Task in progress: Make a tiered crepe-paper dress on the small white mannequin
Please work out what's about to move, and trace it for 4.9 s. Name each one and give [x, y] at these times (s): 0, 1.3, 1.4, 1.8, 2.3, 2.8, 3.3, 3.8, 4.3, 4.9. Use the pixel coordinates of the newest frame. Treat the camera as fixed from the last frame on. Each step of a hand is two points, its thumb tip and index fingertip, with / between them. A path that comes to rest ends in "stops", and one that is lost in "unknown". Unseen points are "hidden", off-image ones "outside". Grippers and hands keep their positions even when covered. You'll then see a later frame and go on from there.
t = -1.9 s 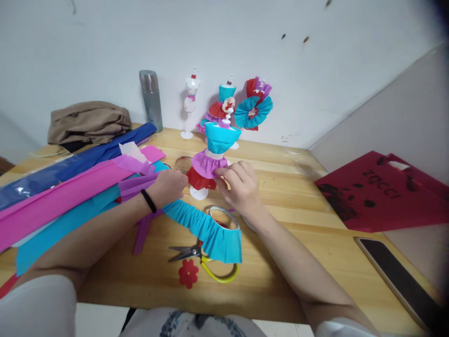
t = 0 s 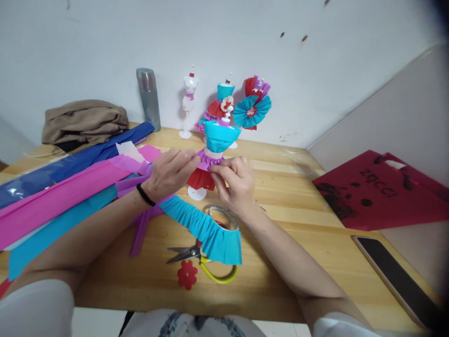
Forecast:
pleated teal crepe-paper strip: [205, 227] [205, 227] [204, 230] [206, 228] [217, 202] [218, 188] stops
left hand: [190, 163]/[199, 163] [182, 156]/[184, 158] [184, 168]/[184, 169] [173, 199]/[174, 197] [177, 187]/[179, 185] [182, 178]/[189, 172] [185, 171]/[186, 168] [184, 170]/[181, 168] [185, 171]/[187, 170] [187, 169]/[188, 166]
right hand: [214, 170]/[208, 171] [214, 230]/[232, 228] [210, 231]/[229, 228] [212, 227]/[219, 225] [229, 206]/[246, 210] [230, 184]/[245, 191] [226, 178]/[245, 187] [228, 180]/[243, 187] [226, 180]/[242, 187] [227, 175]/[243, 185]

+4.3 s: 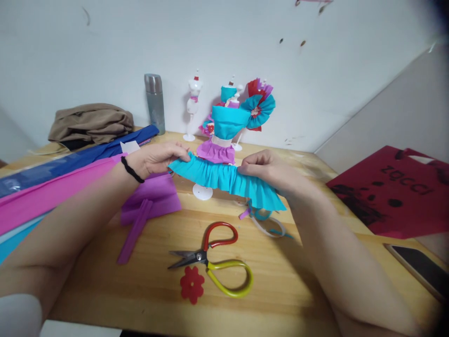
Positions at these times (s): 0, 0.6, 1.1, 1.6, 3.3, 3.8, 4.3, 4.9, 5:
left hand: [189, 163]/[191, 161] [192, 159]/[193, 156] [193, 157]/[191, 153] [194, 157]/[194, 154] [195, 154]/[194, 153] [195, 157]/[195, 155] [196, 155]/[195, 154] [199, 154]/[196, 156] [199, 152]/[195, 156]
right hand: [235, 170]/[253, 177] [235, 165]/[253, 175] [235, 165]/[255, 176] [238, 163]/[255, 173] [238, 161]/[238, 156] [240, 166]/[237, 166] [237, 166]/[233, 163] stops

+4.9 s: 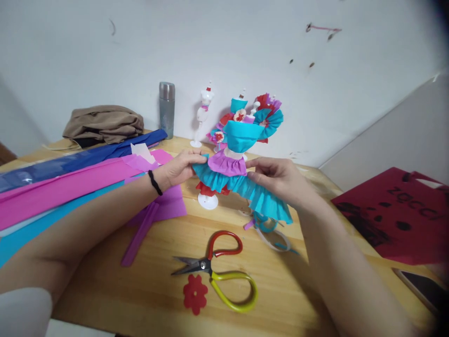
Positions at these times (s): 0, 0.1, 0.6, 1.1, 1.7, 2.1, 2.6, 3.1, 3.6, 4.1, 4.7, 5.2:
small white mannequin with teal bodice and purple and red ruffles: [230, 162] [230, 162] [230, 163] [230, 162] [229, 161] [232, 162] [232, 160] [230, 158] [230, 159] [231, 160] [220, 155] [221, 155]
pleated teal crepe-paper strip: [242, 187] [241, 187] [243, 188] [243, 190] [246, 187] [249, 187] [249, 187] [251, 187] [252, 186] [258, 193] [240, 197] [234, 195]
left hand: [210, 161]/[206, 162] [210, 159]/[205, 162] [214, 158]/[210, 161] [218, 159]/[214, 160] [218, 161]/[212, 159] [213, 166]/[223, 164] [213, 156]/[223, 143] [235, 178]/[231, 150] [239, 176]/[232, 152] [243, 175]/[238, 152] [227, 166]/[225, 149] [227, 166]/[225, 149]
right hand: [245, 176]/[241, 175] [245, 175]/[241, 175] [243, 176]/[237, 174] [242, 176]/[235, 175] [248, 172]/[242, 173] [250, 173]/[242, 174] [250, 173]/[244, 175] [251, 172]/[245, 173] [253, 171]/[245, 169] [254, 173]/[247, 176] [242, 183]/[240, 182] [242, 185]/[240, 178]

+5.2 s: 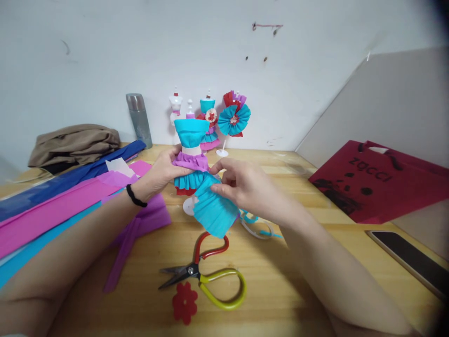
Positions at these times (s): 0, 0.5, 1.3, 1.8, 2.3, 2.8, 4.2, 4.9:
small white mannequin with teal bodice and purple and red ruffles: [191, 160] [191, 160] [196, 166] stops
pleated teal crepe-paper strip: [208, 197] [189, 195] [203, 202] [191, 202] [190, 203] [193, 202] stops
left hand: [198, 170]/[195, 154] [201, 170]/[198, 156] [208, 176]/[204, 156] [207, 178]/[204, 157] [205, 178]/[204, 156] [206, 178]/[203, 155] stops
right hand: [214, 186]/[210, 179] [210, 195]/[210, 199] [222, 180]/[220, 187] [221, 181]/[220, 184] [213, 176]/[208, 183] [217, 176]/[214, 184] [217, 176]/[217, 180] [215, 176]/[217, 187]

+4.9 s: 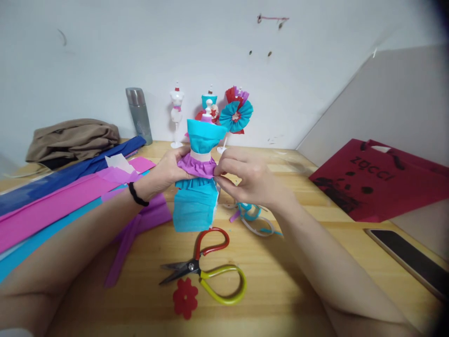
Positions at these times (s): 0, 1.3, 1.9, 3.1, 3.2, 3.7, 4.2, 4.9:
pleated teal crepe-paper strip: [196, 200] [195, 201] [195, 201] [196, 200] [197, 199] [200, 201] [227, 192] [229, 187]
right hand: [217, 173]/[219, 184] [220, 169]/[216, 169] [220, 160]/[210, 159] [226, 167]/[226, 162] [220, 183]/[224, 179] [214, 206]/[218, 193] [233, 184]/[229, 182] [226, 171]/[231, 175]

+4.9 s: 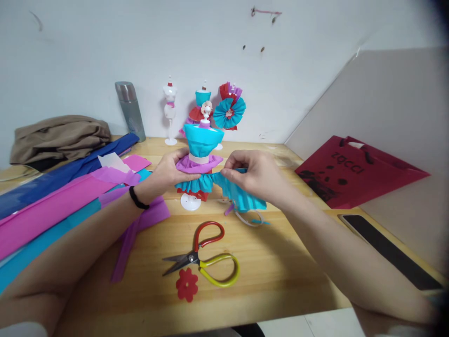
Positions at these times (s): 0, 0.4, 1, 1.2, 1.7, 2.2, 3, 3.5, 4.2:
small white mannequin with teal bodice and purple and red ruffles: [199, 165] [198, 165] [198, 165] [198, 165] [199, 166] [198, 168] [195, 172] [194, 174] [196, 165]
pleated teal crepe-paper strip: [224, 186] [225, 186] [225, 188] [225, 188] [221, 186] [219, 187] [225, 192] [223, 191] [215, 188]
left hand: [207, 177]/[204, 156] [205, 177]/[203, 158] [207, 176]/[203, 156] [207, 178]/[202, 155] [206, 178]/[203, 155] [205, 180]/[206, 156] [201, 187]/[205, 166] [200, 188]/[205, 169] [194, 175]/[197, 146]
right hand: [222, 171]/[226, 175] [220, 171]/[230, 175] [216, 180]/[232, 176] [215, 175]/[231, 175] [215, 168]/[231, 171] [216, 174]/[226, 172] [218, 182]/[226, 178] [215, 182]/[224, 177] [204, 165]/[222, 171]

